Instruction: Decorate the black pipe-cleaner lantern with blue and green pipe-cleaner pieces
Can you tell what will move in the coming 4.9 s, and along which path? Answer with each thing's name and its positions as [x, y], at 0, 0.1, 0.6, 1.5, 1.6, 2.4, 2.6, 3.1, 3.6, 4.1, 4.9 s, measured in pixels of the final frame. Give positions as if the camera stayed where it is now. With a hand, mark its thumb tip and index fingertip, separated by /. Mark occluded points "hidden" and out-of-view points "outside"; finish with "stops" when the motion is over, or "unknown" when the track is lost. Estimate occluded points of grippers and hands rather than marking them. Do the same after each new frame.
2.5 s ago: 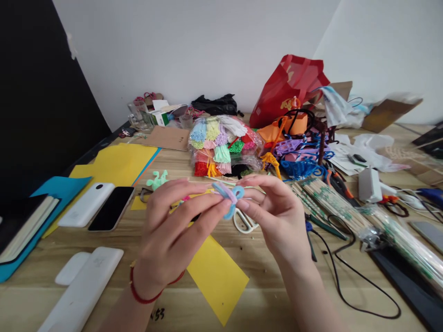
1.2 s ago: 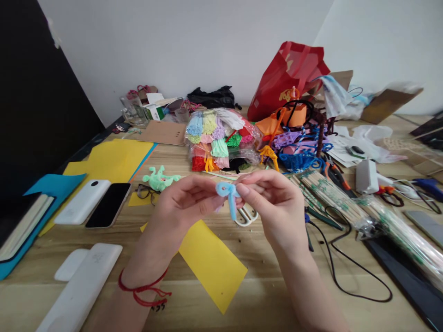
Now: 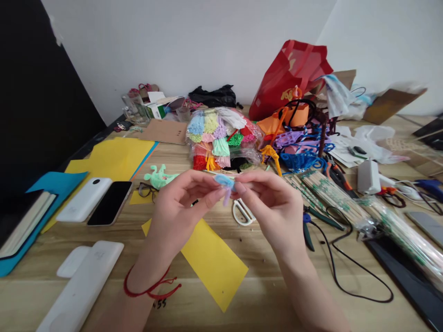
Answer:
light blue pipe-cleaner bow: [226, 182] [226, 182] [233, 177] [227, 184] [227, 184] [228, 181] [227, 182] [227, 179] [225, 182] [229, 179] [234, 178]
lilac V-shaped pipe-cleaner piece: [227, 196] [227, 196] [219, 189] [228, 198] [228, 198] [225, 196] [219, 192] [221, 196] [219, 196] [224, 193] [219, 187]
left hand: [231, 190]/[219, 188] [231, 189]/[217, 188] [221, 184]/[213, 181] [225, 186]/[211, 177] [226, 188]/[213, 178] [219, 191]/[209, 168] [223, 187]/[213, 173] [224, 192]/[220, 191] [222, 189]/[217, 190] [222, 191]/[221, 191] [230, 192]/[215, 183]
right hand: [235, 187]/[238, 181] [235, 185]/[238, 182] [241, 181]/[241, 175] [234, 188]/[232, 180] [234, 188]/[232, 181] [231, 190]/[233, 185] [230, 191]/[234, 187] [232, 188]/[233, 182] [229, 190]/[229, 186] [232, 187]/[232, 193] [232, 187]/[234, 189]

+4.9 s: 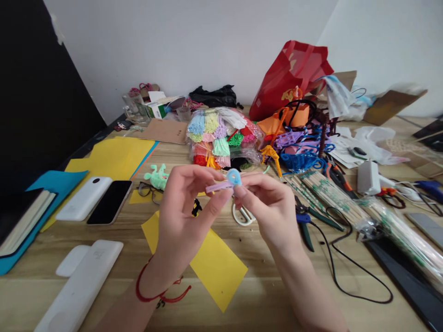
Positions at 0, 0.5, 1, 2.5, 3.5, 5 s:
light blue pipe-cleaner bow: [234, 177] [242, 173] [238, 172] [230, 185] [231, 191] [229, 193]
lilac V-shaped pipe-cleaner piece: [219, 186] [226, 182] [226, 183] [223, 194] [213, 192] [222, 197]
left hand: [230, 191]/[215, 182] [229, 195]/[238, 191] [230, 198]/[222, 188] [216, 212]/[234, 204] [222, 188]/[211, 185] [215, 228]/[230, 220]
right hand: [233, 186]/[235, 189] [240, 183]/[243, 185] [238, 182]/[238, 179] [231, 204]/[233, 187] [224, 204]/[225, 194] [231, 203]/[237, 195]

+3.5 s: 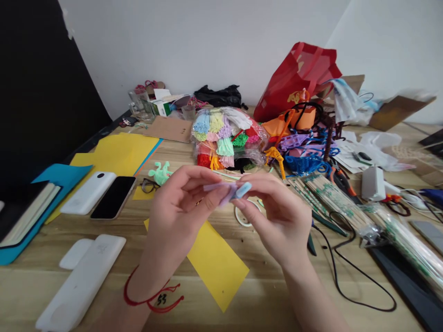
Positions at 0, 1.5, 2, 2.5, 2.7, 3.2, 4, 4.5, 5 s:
light blue pipe-cleaner bow: [242, 190] [240, 192] [238, 197] [239, 192] [233, 186] [251, 189] [235, 191] [231, 187] [239, 224]
lilac V-shaped pipe-cleaner piece: [223, 191] [232, 196] [235, 202] [235, 199] [234, 197] [229, 193] [220, 185] [203, 180] [207, 215]
left hand: [232, 187]/[221, 184] [225, 227]/[240, 219] unknown
right hand: [233, 203]/[236, 193] [241, 202]/[249, 194] [241, 208]/[250, 191] [247, 202]/[253, 189] [242, 197]/[255, 185] [246, 194]/[264, 179] [232, 198]/[247, 187] [236, 194]/[244, 181] [243, 242]/[243, 224]

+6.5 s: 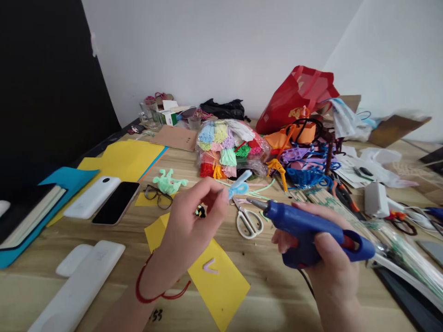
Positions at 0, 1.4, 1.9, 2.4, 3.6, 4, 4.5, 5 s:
light blue pipe-cleaner bow: [239, 185] [245, 189] [244, 188] [230, 178] [233, 184] [231, 182] [229, 178] [224, 172]
lilac V-shaped pipe-cleaner piece: [210, 267] [210, 267] [210, 267] [210, 267] [208, 257] [237, 211] [231, 206] [216, 215]
blue hot glue gun: [315, 234] [302, 233] [302, 234] [282, 239] [293, 241] stops
left hand: [226, 193]/[222, 210] [232, 198]/[222, 221] [231, 199]/[224, 219] [220, 185]/[214, 207] [222, 188]/[218, 208] [217, 191]/[219, 207] [215, 186]/[218, 198] [212, 181]/[216, 186]
right hand: [318, 234]/[292, 210] [302, 229]/[284, 210] [298, 229]/[279, 211] [259, 242]/[259, 218] [214, 250]/[206, 262] [235, 214]/[250, 206] [229, 211]/[240, 210] [211, 219]/[216, 216]

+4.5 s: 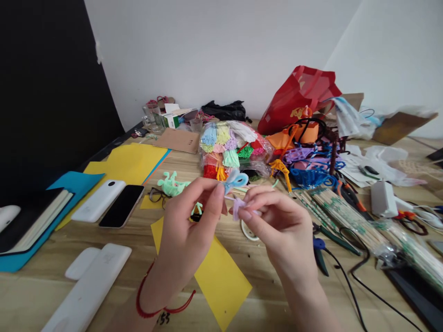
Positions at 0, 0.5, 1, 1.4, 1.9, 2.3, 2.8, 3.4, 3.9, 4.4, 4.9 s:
light blue pipe-cleaner bow: [235, 180] [230, 174] [224, 171] [235, 181] [245, 187] [250, 189] [252, 190] [251, 190] [254, 196] [248, 197] [248, 196]
lilac V-shaped pipe-cleaner piece: [239, 208] [224, 218] [218, 212] [235, 205] [239, 201] [240, 201] [243, 203] [244, 203] [242, 207] [243, 203] hidden
left hand: [222, 189]/[226, 201] [218, 183]/[222, 188] [212, 180]/[216, 184] [224, 188]/[228, 201] [230, 196]/[233, 205] [231, 198]/[237, 203] [235, 202]/[237, 209] [237, 200]/[241, 208] [237, 203]/[237, 214] [240, 206]/[241, 211] [239, 203]/[242, 209]
right hand: [237, 213]/[249, 212] [218, 221]/[224, 218] [217, 222]/[220, 212] [237, 205]/[240, 204] [239, 203]/[244, 200] [239, 203]/[247, 199] [240, 204]/[249, 205] [240, 203]/[248, 202] [241, 206]/[245, 203] [239, 204]/[244, 202] [240, 202]/[243, 201]

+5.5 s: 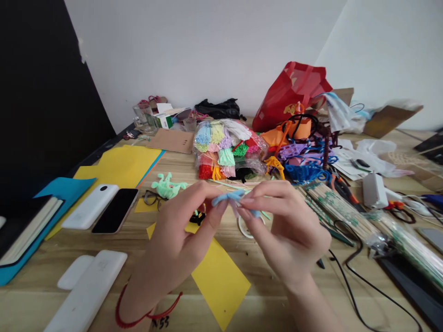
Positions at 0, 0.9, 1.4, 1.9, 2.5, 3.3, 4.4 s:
light blue pipe-cleaner bow: [233, 196] [222, 193] [223, 191] [227, 194] [229, 201] [230, 205] [236, 194]
lilac V-shaped pipe-cleaner piece: hidden [219, 206] [220, 206] [222, 210] [224, 215] [232, 215] [245, 203]
left hand: [227, 205]/[233, 209] [219, 200]/[221, 209] [216, 194]/[218, 208] [219, 193]/[219, 214] [222, 199]/[227, 220] [227, 206]/[227, 220] [228, 197]/[234, 205]
right hand: [242, 210]/[242, 207] [238, 218]/[225, 215] [231, 223]/[219, 219] [234, 223]/[221, 224] [244, 206]/[238, 205] [229, 216]/[229, 198] [235, 207]/[235, 199]

